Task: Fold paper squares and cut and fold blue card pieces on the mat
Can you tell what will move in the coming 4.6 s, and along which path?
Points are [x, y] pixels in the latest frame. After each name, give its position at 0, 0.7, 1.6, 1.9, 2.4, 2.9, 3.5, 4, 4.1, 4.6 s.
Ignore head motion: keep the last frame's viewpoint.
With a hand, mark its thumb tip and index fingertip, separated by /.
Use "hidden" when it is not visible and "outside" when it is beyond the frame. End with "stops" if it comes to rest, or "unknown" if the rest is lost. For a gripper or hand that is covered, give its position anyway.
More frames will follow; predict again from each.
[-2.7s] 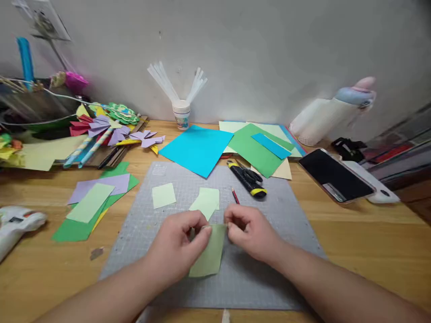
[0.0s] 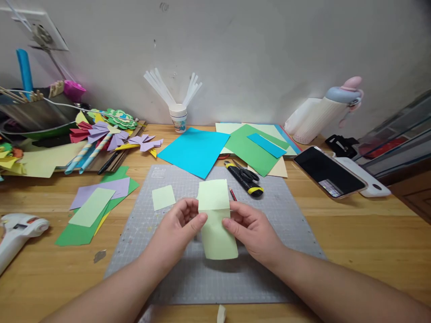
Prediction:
light green folding paper: [217, 220] [215, 242] [215, 260] [212, 252] [214, 263] [227, 256] [228, 239] [211, 227] [216, 232] [230, 251]
left hand: [208, 212]/[204, 209] [201, 212]/[206, 211] [217, 236]/[212, 246] [214, 228]/[207, 239] [214, 233]/[213, 234] [207, 238]/[205, 241] [221, 255]/[226, 217] [198, 209]/[198, 199] [194, 211]/[192, 190] [206, 250]/[213, 248]
right hand: [222, 220]/[213, 210] [225, 220]/[216, 222] [223, 236]/[225, 241] [232, 229]/[235, 233] [219, 241]/[226, 247] [225, 231]/[230, 239] [224, 210]/[231, 219] [217, 226]/[215, 213] [222, 231]/[216, 219] [247, 235]/[237, 227]

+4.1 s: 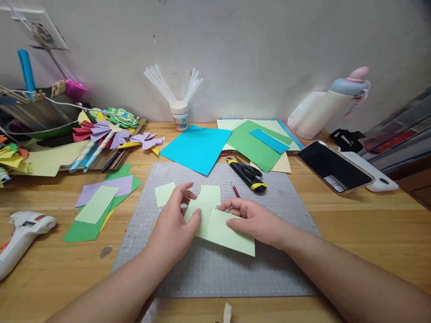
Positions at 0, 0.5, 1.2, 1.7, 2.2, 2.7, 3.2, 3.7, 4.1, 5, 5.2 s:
light green folding paper: [219, 227] [234, 245] [236, 247] [234, 246] [217, 244] [213, 245] [206, 213] [207, 204] [211, 208] [214, 208] [215, 213]
light green rectangular paper offcut: hidden hidden hidden hidden [253, 235] [235, 155] [210, 156] stops
left hand: [197, 207]/[194, 186] [209, 245]/[216, 244] [197, 253]/[218, 231] [198, 252]/[211, 250] [208, 243]/[209, 250] [209, 252]/[206, 243] [211, 211]/[205, 211] [203, 202]/[197, 207] [200, 212]/[203, 213] [203, 212]/[202, 209] [203, 211]/[201, 200]
right hand: [226, 226]/[219, 214] [250, 230]/[240, 222] [261, 233]/[259, 233] [262, 239]/[262, 237] [275, 238]/[273, 240] [252, 162]/[241, 159] [213, 160]/[214, 170] [213, 205]/[214, 206] [215, 210]/[217, 207] [213, 204]/[218, 203] [209, 213]/[215, 213]

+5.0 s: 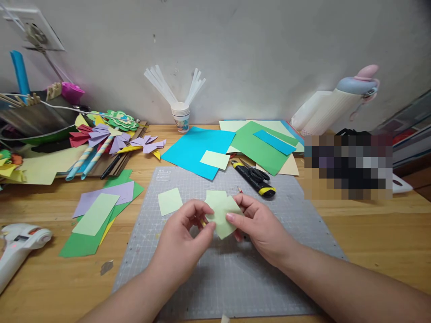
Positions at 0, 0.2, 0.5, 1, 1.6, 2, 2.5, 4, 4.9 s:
light green folding paper: [224, 218] [226, 223] [233, 223] [233, 227] [231, 229] [230, 227] [228, 233] [227, 241] [227, 231]
left hand: [213, 223]/[212, 219] [212, 221]/[210, 208] [220, 215]/[220, 222] [225, 217]/[220, 227] [225, 219]/[220, 226] [222, 224]/[221, 228] [224, 223]/[221, 227] [224, 227]/[223, 236] [222, 228]/[222, 224]
right hand: [224, 214]/[228, 212] [219, 224]/[225, 223] [226, 217]/[230, 224] [225, 220]/[231, 226] [224, 225]/[230, 231] [227, 221]/[226, 227] [227, 228]/[226, 235] [228, 230]/[229, 240] [232, 220]/[231, 228]

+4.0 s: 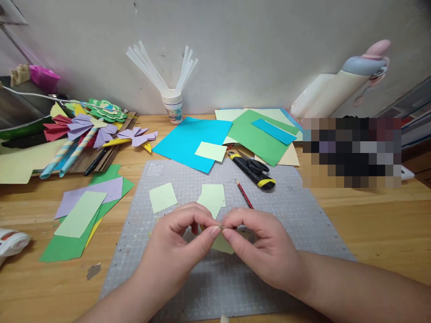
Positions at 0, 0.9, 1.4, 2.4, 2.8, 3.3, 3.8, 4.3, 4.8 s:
light green folding paper: [222, 241] [223, 230] [218, 229] [216, 228] [218, 229] [218, 231] [219, 228] [218, 232] [217, 224]
left hand: [219, 226]/[218, 236] [217, 227]/[217, 222] [217, 221]/[217, 227] [210, 214]/[209, 213] [214, 219]/[212, 212] [214, 217]/[213, 218] [214, 216]/[212, 217] [212, 218]/[213, 221] [205, 213]/[204, 216]
right hand: [224, 229]/[225, 240] [228, 218]/[227, 227] [226, 222]/[226, 230] [224, 215]/[223, 218] [221, 216]/[220, 220] [220, 217]/[219, 221] [222, 215]/[221, 217] [220, 217]/[219, 223] [227, 211]/[229, 216]

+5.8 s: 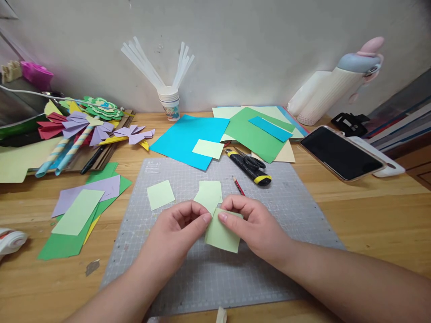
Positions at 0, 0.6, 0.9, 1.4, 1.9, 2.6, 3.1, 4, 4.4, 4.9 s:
light green folding paper: [224, 231] [227, 235] [226, 235] [223, 220] [226, 221] [223, 230] [223, 233] [225, 247] [225, 253] [229, 243]
left hand: [214, 214]/[209, 223] [218, 215]/[214, 233] [217, 216]/[209, 234] [213, 208]/[209, 220] [216, 213]/[211, 222] [215, 221]/[209, 231] [214, 224]/[209, 233] [214, 224]/[211, 240] [217, 228]/[212, 245] [220, 223]/[213, 237]
right hand: [218, 213]/[225, 225] [219, 215]/[229, 226] [218, 216]/[228, 226] [217, 213]/[224, 218] [218, 214]/[230, 221] [217, 216]/[221, 218] [216, 217]/[220, 222] [216, 221]/[223, 228] [215, 227]/[224, 234] [223, 213]/[231, 222]

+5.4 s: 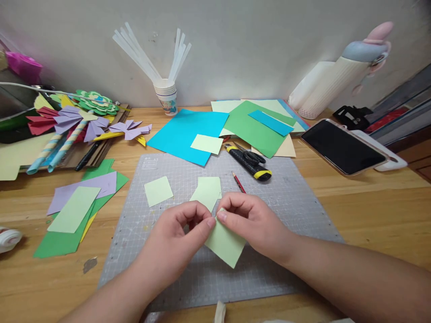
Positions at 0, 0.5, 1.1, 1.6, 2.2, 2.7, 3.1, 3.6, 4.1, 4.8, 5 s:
light green folding paper: [226, 241] [225, 231] [226, 232] [227, 228] [222, 233] [224, 214] [220, 202] [220, 193] [210, 221] [214, 226] [213, 229]
left hand: [216, 217]/[211, 232] [214, 213]/[210, 228] [215, 216]/[210, 229] [213, 215]/[209, 229] [213, 212]/[211, 221] [213, 216]/[206, 226] [210, 208]/[203, 224] [210, 209]/[207, 211] [209, 209]/[203, 213] [211, 211]/[208, 218] [213, 210]/[209, 218]
right hand: [216, 214]/[226, 222] [217, 210]/[224, 219] [217, 210]/[226, 220] [220, 205]/[230, 215] [214, 211]/[225, 220] [219, 203]/[223, 209] [215, 210]/[212, 211] [218, 203]/[219, 218] [228, 193]/[231, 203] [220, 212]/[220, 215] [221, 214]/[219, 216]

